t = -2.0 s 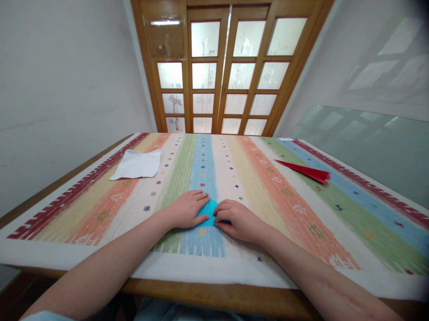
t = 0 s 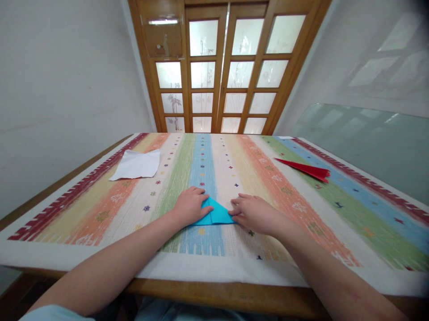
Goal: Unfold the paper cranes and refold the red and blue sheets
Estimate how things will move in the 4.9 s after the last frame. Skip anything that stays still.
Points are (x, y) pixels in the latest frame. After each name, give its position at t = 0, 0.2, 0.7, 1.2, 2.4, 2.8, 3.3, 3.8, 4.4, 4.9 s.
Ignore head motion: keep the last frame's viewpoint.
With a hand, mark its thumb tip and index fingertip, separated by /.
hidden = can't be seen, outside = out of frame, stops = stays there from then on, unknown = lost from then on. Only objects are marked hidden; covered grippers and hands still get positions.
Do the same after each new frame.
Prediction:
folded blue origami paper: (212, 214) (213, 214) (214, 214) (213, 215) (214, 213) (214, 196) (219, 191) (216, 202) (207, 209) (201, 213)
left hand: (213, 208)/(209, 199) (213, 209)/(209, 198) (213, 209)/(209, 198) (213, 209)/(213, 200) (210, 210)/(204, 208) (213, 204)/(207, 204) (212, 194)/(206, 204) (209, 197)/(209, 196) (207, 193)/(203, 199) (203, 189)/(202, 196)
right hand: (234, 217)/(236, 222) (242, 218)/(245, 222) (248, 208)/(251, 214) (227, 215)/(223, 213) (223, 221)/(220, 204) (229, 198)/(224, 190) (210, 238)/(205, 236) (231, 189)/(231, 175) (226, 202)/(219, 192) (224, 217)/(209, 212)

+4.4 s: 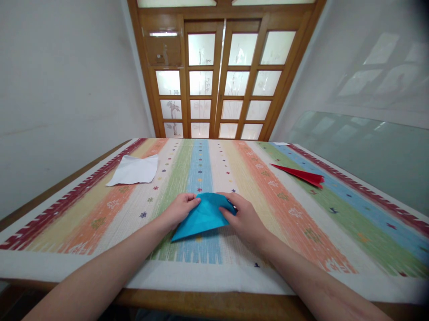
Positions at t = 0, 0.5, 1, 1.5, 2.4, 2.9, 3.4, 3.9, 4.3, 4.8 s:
folded blue origami paper: (204, 215) (198, 220) (198, 222) (206, 229) (205, 229) (197, 215) (191, 199) (203, 226) (214, 205) (213, 198)
left hand: (204, 199)/(200, 205) (200, 195)/(199, 202) (201, 198)/(197, 206) (208, 205)/(200, 214) (209, 207)/(202, 216) (201, 195)/(195, 202) (193, 185)/(191, 190) (214, 209)/(215, 220) (207, 209)/(208, 218) (199, 194)/(202, 195)
right hand: (223, 208)/(215, 198) (221, 223)/(206, 219) (221, 229)/(206, 222) (212, 215)/(213, 217) (212, 213)/(216, 224) (219, 212)/(222, 221) (229, 196)/(227, 197) (214, 217)/(210, 216) (220, 207)/(217, 207) (224, 202)/(224, 203)

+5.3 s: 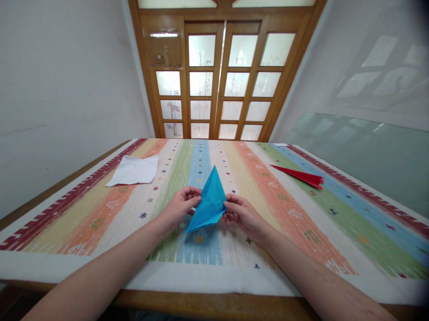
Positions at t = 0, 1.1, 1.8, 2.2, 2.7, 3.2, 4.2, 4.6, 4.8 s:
folded blue origami paper: (210, 202) (217, 205) (216, 202) (216, 214) (218, 215) (213, 221) (214, 218) (216, 208) (216, 207)
left hand: (203, 198)/(200, 195) (215, 229)/(213, 206) (207, 219)/(214, 203) (215, 228)/(215, 212) (200, 191)/(200, 196) (208, 203)/(203, 212) (208, 203)/(204, 208) (211, 215)/(206, 215) (213, 218)/(207, 222)
right hand: (222, 203)/(222, 204) (227, 199)/(223, 195) (225, 196)/(216, 199) (223, 199)/(216, 202) (224, 198)/(222, 198) (217, 210)/(213, 205) (215, 216)/(212, 207) (222, 200)/(220, 198) (219, 205)/(217, 205)

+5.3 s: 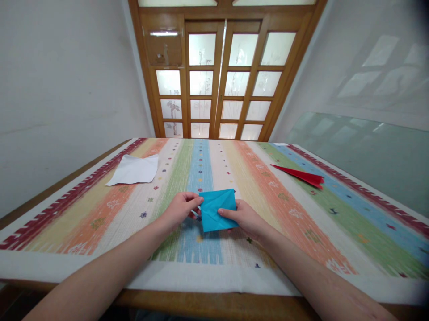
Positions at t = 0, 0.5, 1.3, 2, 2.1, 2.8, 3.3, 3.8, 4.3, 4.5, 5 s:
folded blue origami paper: (218, 210) (217, 206) (216, 192) (214, 209) (215, 210) (220, 225) stops
left hand: (206, 198)/(202, 205) (203, 198)/(196, 202) (199, 195)/(196, 198) (213, 223)/(221, 217) (213, 224)/(221, 219) (215, 231)/(219, 234) (212, 230)/(214, 213) (212, 231)/(211, 206) (213, 228)/(218, 216) (212, 229)/(218, 216) (212, 226)/(215, 219)
right hand: (218, 211)/(216, 210) (222, 202)/(221, 196) (219, 206)/(220, 205) (223, 218)/(219, 203) (225, 216)/(222, 205) (230, 218)/(234, 215) (232, 225)/(231, 228) (231, 228)/(228, 233) stops

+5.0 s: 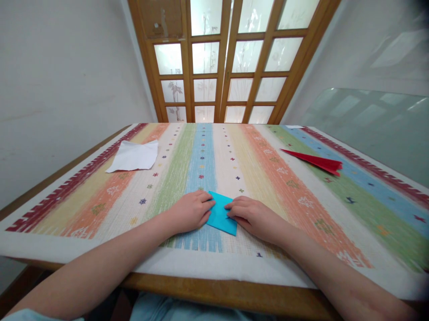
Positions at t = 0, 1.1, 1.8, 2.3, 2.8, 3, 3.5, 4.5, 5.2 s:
left hand: (212, 214)/(216, 207) (211, 208)/(217, 202) (213, 213)/(222, 206) (212, 212)/(222, 204) (211, 209)/(217, 195) (210, 209)/(215, 193) (211, 210)/(220, 201) (207, 206)/(208, 205) (211, 217)/(218, 214)
right hand: (234, 217)/(229, 222) (228, 226)/(225, 230) (230, 231)/(232, 237) (232, 235)/(237, 239) (229, 222)/(231, 229) (227, 226)/(225, 226) (226, 227)/(223, 224) (233, 220)/(228, 224) (235, 237)/(226, 231)

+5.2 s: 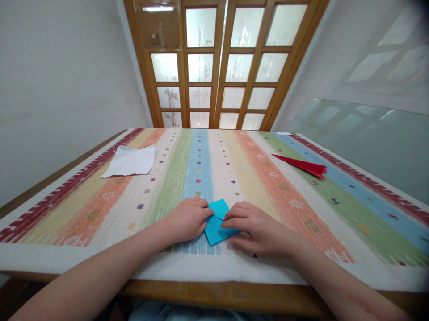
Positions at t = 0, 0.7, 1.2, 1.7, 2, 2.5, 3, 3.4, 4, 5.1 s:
left hand: (209, 220)/(215, 217) (207, 219)/(211, 220) (208, 219)/(214, 222) (212, 225)/(221, 229) (210, 222)/(225, 216) (209, 227)/(223, 227) (213, 230)/(226, 226) (220, 228)/(226, 225) (218, 228)/(225, 229) (217, 229)/(216, 230)
right hand: (232, 239)/(223, 233) (228, 234)/(219, 234) (232, 223)/(222, 227) (234, 220)/(227, 224) (231, 216)/(228, 210) (230, 214)/(232, 216) (230, 209)/(230, 213) (230, 209)/(228, 211) (230, 212)/(227, 213) (227, 210)/(220, 202)

